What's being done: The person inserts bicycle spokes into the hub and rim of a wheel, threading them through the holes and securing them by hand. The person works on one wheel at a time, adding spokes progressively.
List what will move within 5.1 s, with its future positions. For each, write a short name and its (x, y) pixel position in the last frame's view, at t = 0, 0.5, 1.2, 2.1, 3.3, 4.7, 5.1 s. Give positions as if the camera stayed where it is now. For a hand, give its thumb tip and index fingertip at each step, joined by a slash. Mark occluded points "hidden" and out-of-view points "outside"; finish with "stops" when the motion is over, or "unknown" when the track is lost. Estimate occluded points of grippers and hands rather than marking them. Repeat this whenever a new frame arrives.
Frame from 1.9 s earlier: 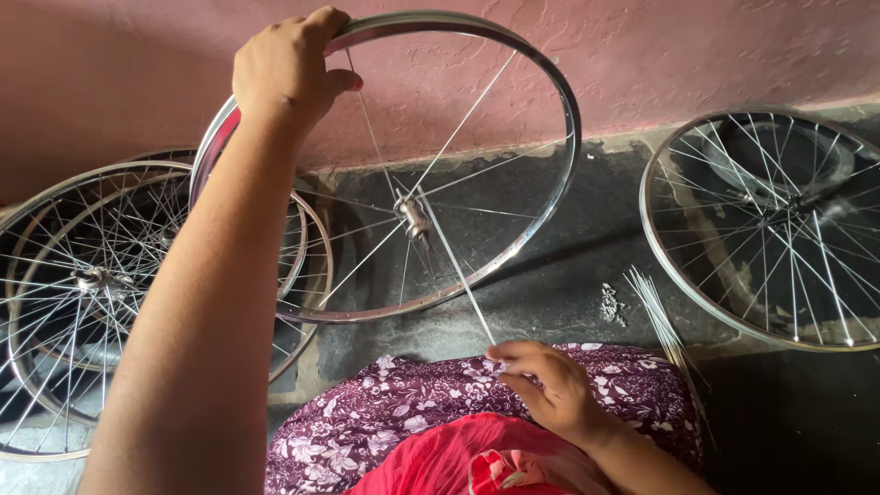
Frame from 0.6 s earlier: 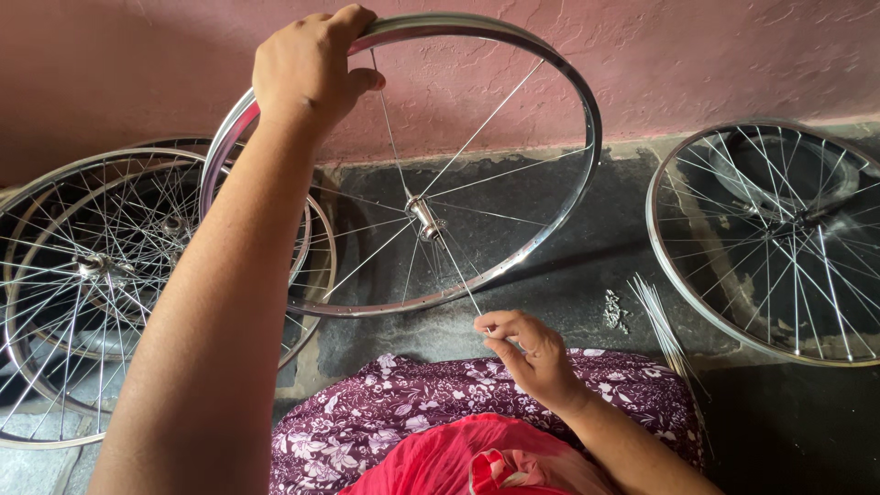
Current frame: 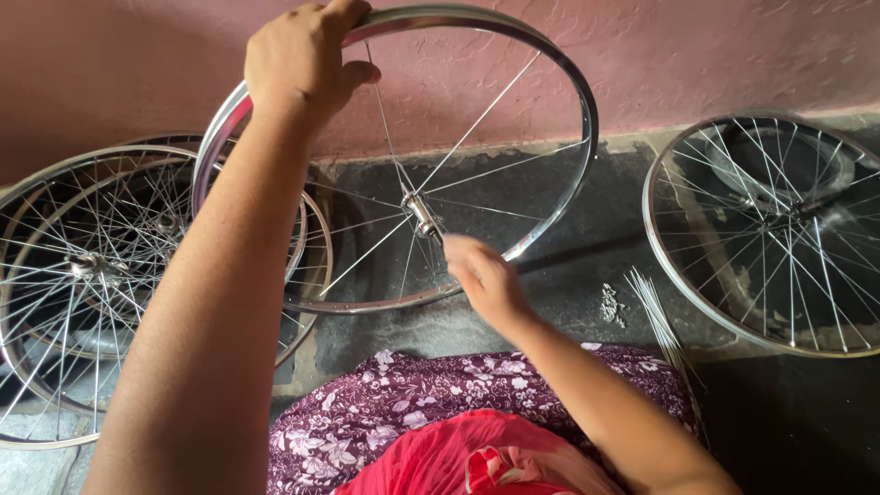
thin metal spoke: hidden hidden (676, 348) (467, 247) hidden hidden hidden
thin metal spoke: hidden hidden hidden hidden hidden (453, 303) (452, 280)
right hand: (453, 268)/(450, 248) (616, 300)/(622, 283) (694, 371)/(709, 378) (523, 305)/(507, 282) (649, 318)/(666, 305) (543, 384)/(540, 382) (501, 360)/(502, 364)

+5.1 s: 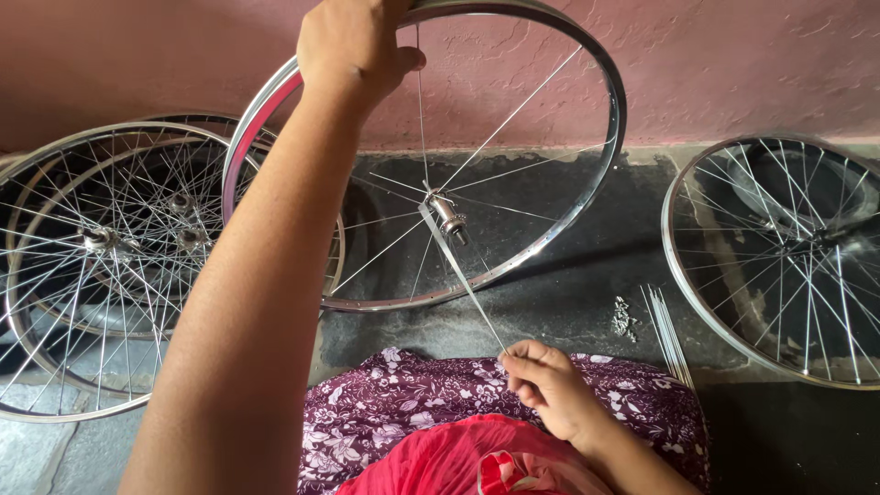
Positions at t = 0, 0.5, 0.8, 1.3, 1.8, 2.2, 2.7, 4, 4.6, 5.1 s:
partly laced silver bicycle wheel: (443, 209) (442, 209) (441, 209) (440, 208) (441, 209) (441, 209) (441, 209) (456, 215) (489, 213) (488, 237)
left hand: (417, 60)/(407, 11) (417, 62)/(404, 11) (416, 62)/(404, 11) (417, 62)/(407, 10) (418, 62)/(410, 7) (416, 63)/(414, 1) (416, 64)/(414, 2) (463, 59)/outside (326, 135)/(314, 107) (326, 139)/(295, 149)
right hand: (507, 363)/(508, 366) (483, 354)/(487, 358) (477, 354)/(481, 358) (475, 354)/(479, 358) (475, 356)/(479, 359) (473, 353)/(477, 358) (473, 354)/(476, 358) (676, 345)/(679, 336) (684, 393)/(686, 406) (688, 404)/(681, 413)

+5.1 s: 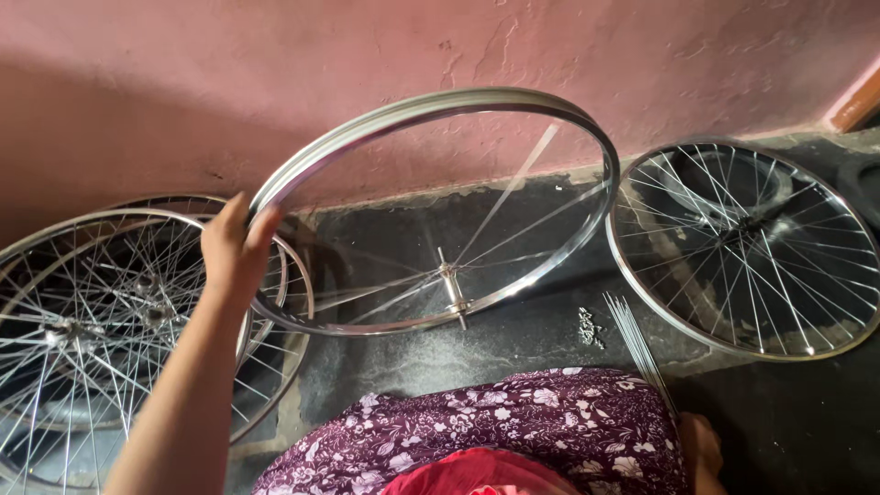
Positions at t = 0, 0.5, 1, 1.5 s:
partly laced silver bicycle wheel: (450, 275) (422, 246) stops
thin metal spoke: hidden (658, 372) (534, 286) (462, 294)
left hand: (281, 208)/(254, 221) (382, 141)/(345, 86) (360, 136)/(342, 82) (360, 139)/(342, 85)
right hand: (677, 408)/(674, 418) (681, 396)/(697, 401) (620, 353)/(625, 356) (504, 343)/(513, 343)

